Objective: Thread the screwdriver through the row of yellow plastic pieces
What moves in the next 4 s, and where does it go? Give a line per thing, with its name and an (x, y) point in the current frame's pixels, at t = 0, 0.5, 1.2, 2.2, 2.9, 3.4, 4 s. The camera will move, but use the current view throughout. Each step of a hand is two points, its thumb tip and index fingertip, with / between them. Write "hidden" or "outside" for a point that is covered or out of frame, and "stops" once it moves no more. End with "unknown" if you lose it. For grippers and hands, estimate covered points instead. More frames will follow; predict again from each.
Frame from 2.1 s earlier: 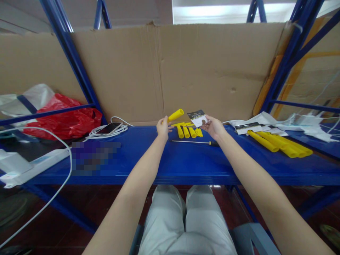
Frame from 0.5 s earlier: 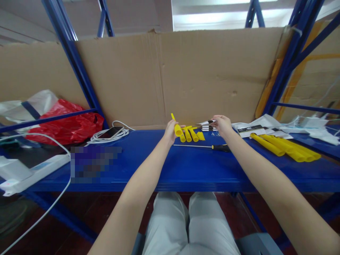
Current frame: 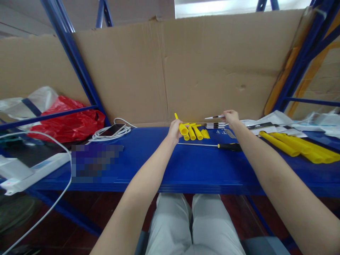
yellow plastic scraper with tube handle: (181, 126) (183, 127) (183, 128) (182, 128) (188, 137) (189, 138) (186, 139)
left hand: (184, 120)/(181, 120) (185, 121)/(183, 120) (185, 123)/(184, 120) (188, 122)/(175, 117) (196, 137)/(196, 126) (196, 138)/(194, 124) (195, 137)/(184, 120)
right hand: (221, 115)/(221, 112) (219, 123)/(217, 121) (220, 125)/(219, 121) (219, 125)/(216, 124) (221, 150)/(222, 147) (222, 145)/(223, 141) (221, 145)/(224, 140)

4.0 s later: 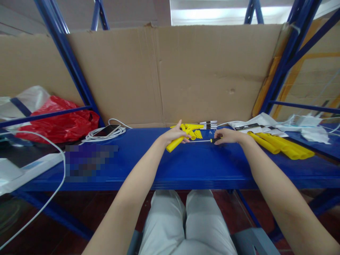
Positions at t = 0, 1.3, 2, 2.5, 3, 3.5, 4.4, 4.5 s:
yellow plastic scraper with tube handle: (180, 140) (167, 137) stops
long screwdriver with black and yellow handle: (204, 141) (203, 130) stops
left hand: (188, 137)/(178, 121) (176, 127)/(174, 128) (174, 133)/(174, 130) stops
right hand: (213, 145)/(215, 140) (215, 134)/(217, 131) (215, 133)/(217, 131) (215, 133)/(217, 131) (215, 133)/(217, 130) (216, 132)/(216, 130) (216, 132)/(213, 128) (215, 132)/(212, 129)

